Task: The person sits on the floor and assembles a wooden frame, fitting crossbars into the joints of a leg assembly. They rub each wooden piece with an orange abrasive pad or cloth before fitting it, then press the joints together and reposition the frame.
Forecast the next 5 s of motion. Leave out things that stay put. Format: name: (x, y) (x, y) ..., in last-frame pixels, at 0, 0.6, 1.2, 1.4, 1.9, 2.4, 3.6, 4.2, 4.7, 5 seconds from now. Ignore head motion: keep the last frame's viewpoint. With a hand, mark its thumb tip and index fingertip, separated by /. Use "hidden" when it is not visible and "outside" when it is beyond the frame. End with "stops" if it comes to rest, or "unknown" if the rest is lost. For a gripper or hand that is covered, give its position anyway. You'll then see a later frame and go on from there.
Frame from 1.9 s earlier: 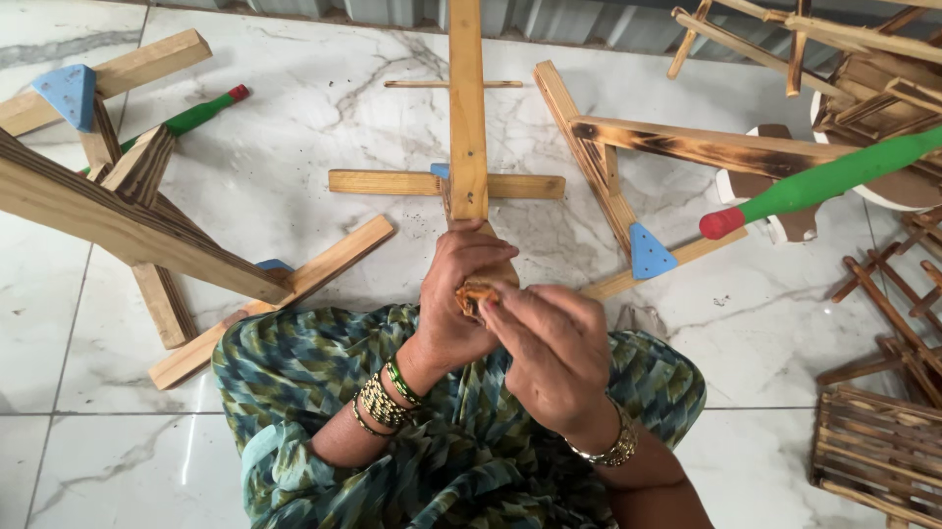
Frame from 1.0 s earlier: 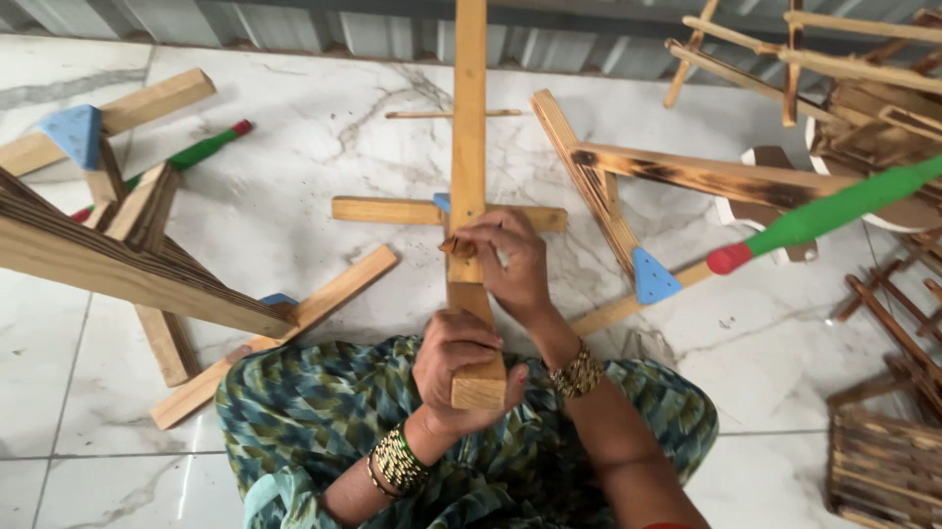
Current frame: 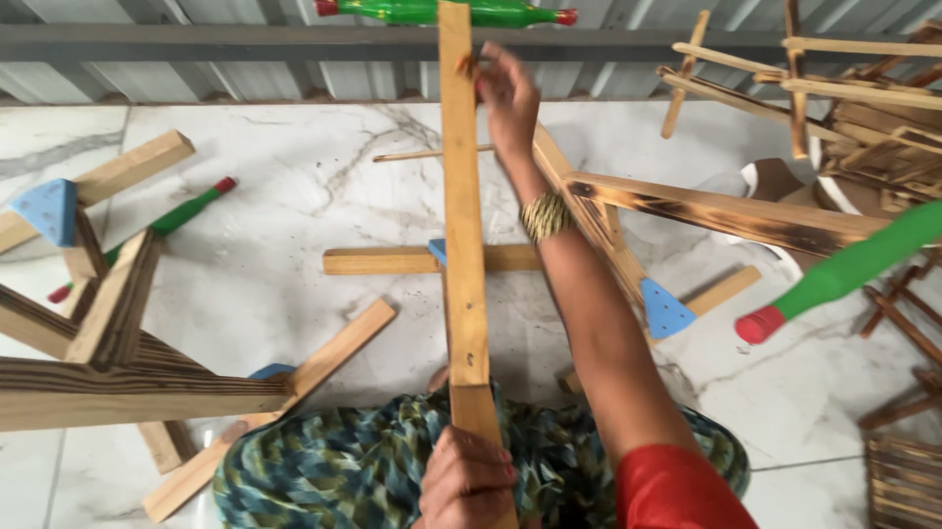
varnished wooden walker frame with green handle: (465, 279) (468, 286) (471, 286) (477, 296) (503, 285) (499, 240) (522, 228) (514, 236) stops
small orange cloth: (471, 65) (472, 258) (434, 161) (479, 222) (498, 177) (488, 168) hidden hidden hidden hidden
left hand: (539, 503)/(503, 494) (558, 508)/(510, 487) (567, 518)/(520, 496) outside/(537, 507) (604, 475)/(610, 466) (399, 310)/(341, 285) (408, 139)/(405, 102) (337, 163)/(311, 145) (320, 172)/(304, 163) (319, 164)/(301, 153)
right hand: (482, 80)/(484, 60) (493, 266)/(476, 265) (458, 156)/(443, 157) (497, 215)/(494, 207) (456, 203)/(463, 180) (460, 198)/(455, 164) (450, 138)/(447, 92) (498, 285)/(493, 277) (469, 257)/(475, 238) (474, 264)/(475, 242)

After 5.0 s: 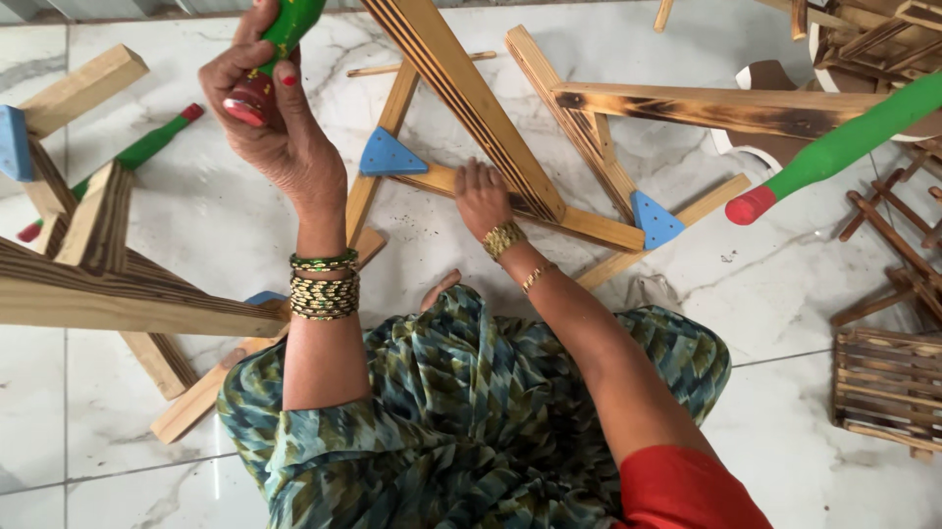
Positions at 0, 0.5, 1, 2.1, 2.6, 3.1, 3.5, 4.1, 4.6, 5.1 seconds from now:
varnished wooden walker frame with green handle: (497, 140) (496, 139) (496, 139) (486, 119) (463, 119) (463, 125) (472, 122) (484, 134) (473, 167) (442, 216)
small orange cloth: hidden (519, 206) hidden outside hidden hidden hidden hidden (528, 208) (481, 202)
left hand: (287, 63)/(265, 51) (283, 60)/(260, 47) (282, 62)/(258, 48) (298, 73)/(278, 61) (297, 169)/(276, 152) (307, 216)/(289, 198) (282, 167)/(265, 152) (456, 98)/(398, 86) (377, 73)/(394, 77) (350, 124)/(373, 118)
right hand: (462, 189)/(462, 167) (520, 227)/(521, 222) (502, 228)/(500, 223) (334, 13)/outside unknown

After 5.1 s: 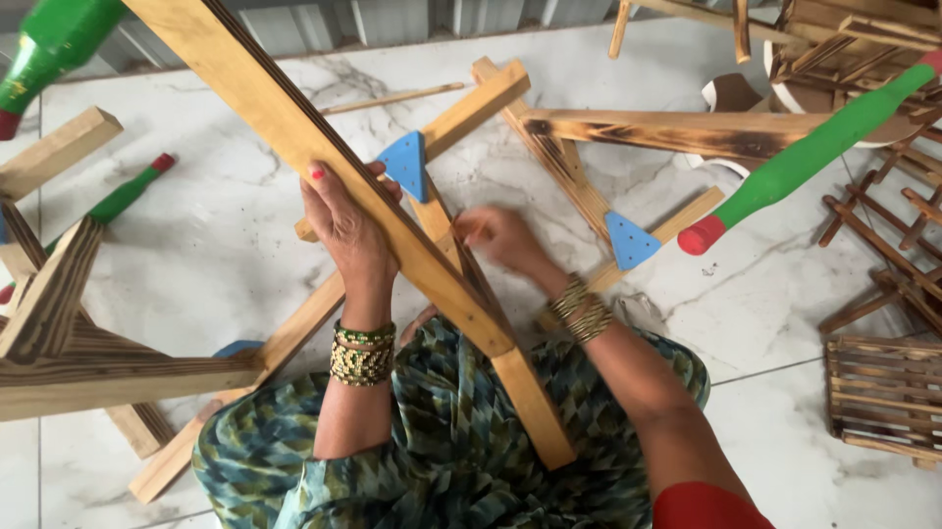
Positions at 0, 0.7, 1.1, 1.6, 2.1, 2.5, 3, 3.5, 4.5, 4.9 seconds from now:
varnished wooden walker frame with green handle: (412, 253) (383, 269) (387, 273) (388, 279) (381, 277) (389, 279) (380, 289) (375, 288) (358, 288) (357, 273)
small orange cloth: (458, 231) (509, 84) (558, 77) (572, 67) (574, 80) (450, 155) (428, 160) (441, 168) (419, 180) (447, 290)
left hand: (310, 171)/(336, 161) (284, 200)/(323, 192) (266, 203)/(320, 196) (261, 200)/(321, 194) (265, 208)/(325, 200) (259, 204)/(321, 194) (244, 214)/(305, 201) (243, 214)/(304, 201) (196, 210)/(265, 194) (181, 192)/(251, 176)
right hand: (477, 224)/(465, 214) (529, 86)/(525, 78) (522, 108)/(537, 69) (579, 60)/(575, 44) (584, 39)/(568, 44) (459, 147)/(450, 145) (440, 164)/(439, 152) (435, 171)/(435, 161) (422, 182)/(420, 175) (449, 288)/(451, 290)

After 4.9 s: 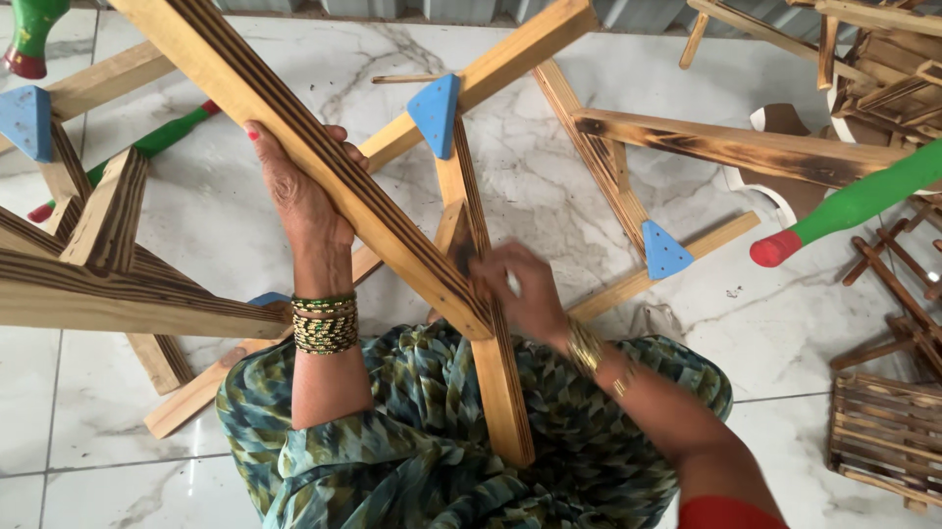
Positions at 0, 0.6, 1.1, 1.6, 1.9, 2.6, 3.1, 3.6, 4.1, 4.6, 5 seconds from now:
varnished wooden walker frame with green handle: (397, 242) (390, 243) (413, 256) (455, 265) (482, 275) (462, 257) (462, 251) (453, 276) (460, 276) (474, 283) (475, 284)
small orange cloth: (478, 273) (472, 312) (515, 164) (591, 167) (589, 128) (511, 263) (497, 294) (582, 127) (556, 90) outside (552, 122)
left hand: (243, 135)/(310, 130) (245, 133)/(307, 128) (284, 135)/(348, 133) (425, 173)/(395, 158) (437, 196)/(407, 185) (401, 194)/(386, 183) (398, 186)/(384, 180) (399, 207)/(388, 194) (402, 216)/(389, 199) (411, 223)/(392, 207) (414, 229)/(391, 214)
right hand: (481, 271)/(483, 274) (485, 296)/(479, 298) (515, 168)/(511, 151) (588, 170)/(576, 150) (600, 132)/(611, 129) (523, 257)/(521, 261) (517, 292)/(512, 294) (577, 132)/(578, 118) (579, 84)/(567, 74) outside (563, 131)/(549, 122)

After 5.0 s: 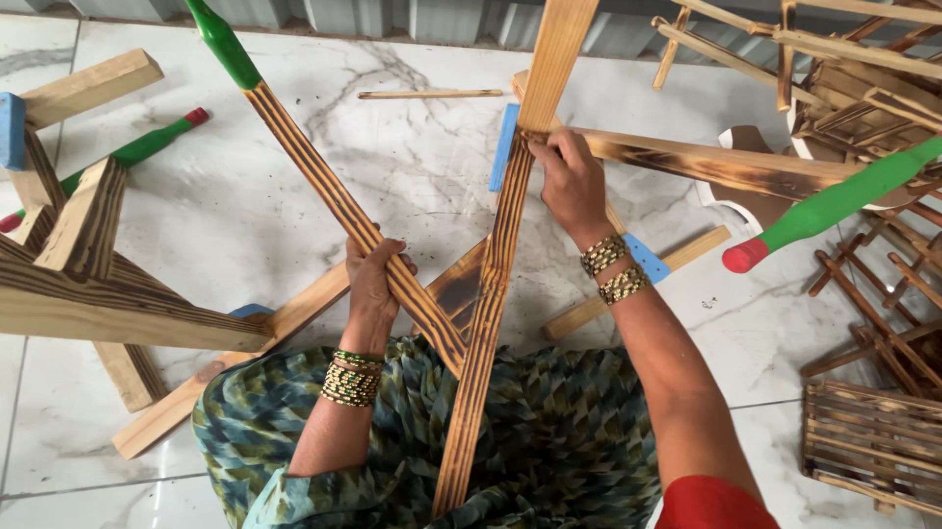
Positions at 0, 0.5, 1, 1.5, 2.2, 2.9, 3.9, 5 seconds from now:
varnished wooden walker frame with green handle: (459, 297) (462, 297) (460, 300) (456, 306) (451, 311) (446, 316) (443, 330) (484, 202)
small orange cloth: (534, 138) (535, 94) (545, 36) (548, 147) (525, 188) (515, 217) (541, 156) (574, 163)
left hand: (399, 242)/(376, 227) (399, 243)/(377, 231) (399, 250)/(377, 238) (392, 256)/(372, 243) (383, 263)/(367, 252) (379, 270)/(365, 257) (368, 282)/(356, 252) (479, 160)/(417, 128)
right hand: (545, 147)/(531, 138) (540, 100)/(539, 89) (580, 29)/outside (551, 136)/(544, 148) (523, 184)/(528, 177) (514, 196)/(518, 202) (537, 144)/(527, 142) (565, 187)/(564, 175)

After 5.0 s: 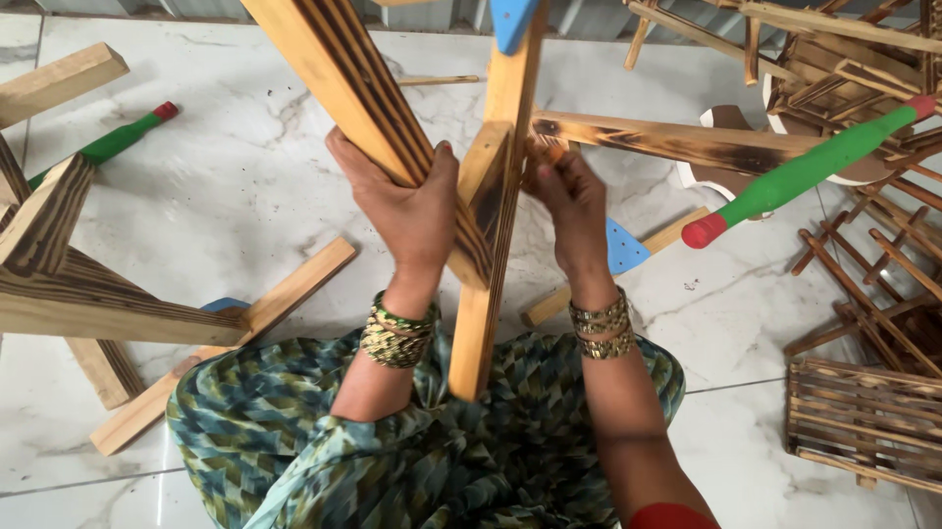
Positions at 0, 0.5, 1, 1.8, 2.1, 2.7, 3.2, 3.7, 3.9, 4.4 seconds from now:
varnished wooden walker frame with green handle: (434, 184) (513, 122) (525, 115) (492, 100) (548, 92) (542, 130) (497, 153) stops
small orange cloth: (546, 147) (544, 167) (543, 183) hidden hidden hidden (614, 184) (589, 183) (539, 191) (262, 86)
pale wooden walker frame with green handle: (32, 294) (32, 294) (32, 294) (32, 294) (32, 294) (21, 258) (123, 236) (236, 187) (328, 187) (330, 191)
pale wooden walker frame with blue triangle: outside outside outside outside outside outside outside (112, 197) (161, 180) (142, 186)
left hand: (442, 145)/(375, 113) (506, 98)/(439, 80) (522, 128)/(469, 121) (516, 143)/(468, 128) (548, 140)/(508, 107) (35, 208)/outside (139, 170)/(64, 177) (272, 135)/(216, 121) (356, 140)/(317, 131) (362, 155)/(329, 139)
right hand: (538, 171)/(538, 159) (508, 242)/(537, 179) (501, 220)/(539, 177) (490, 223)/(523, 185) (514, 212)/(547, 184) (548, 198)/(579, 175) (613, 196)/(626, 161) (591, 193)/(600, 162) (552, 193)/(541, 170) (253, 154)/(208, 73)

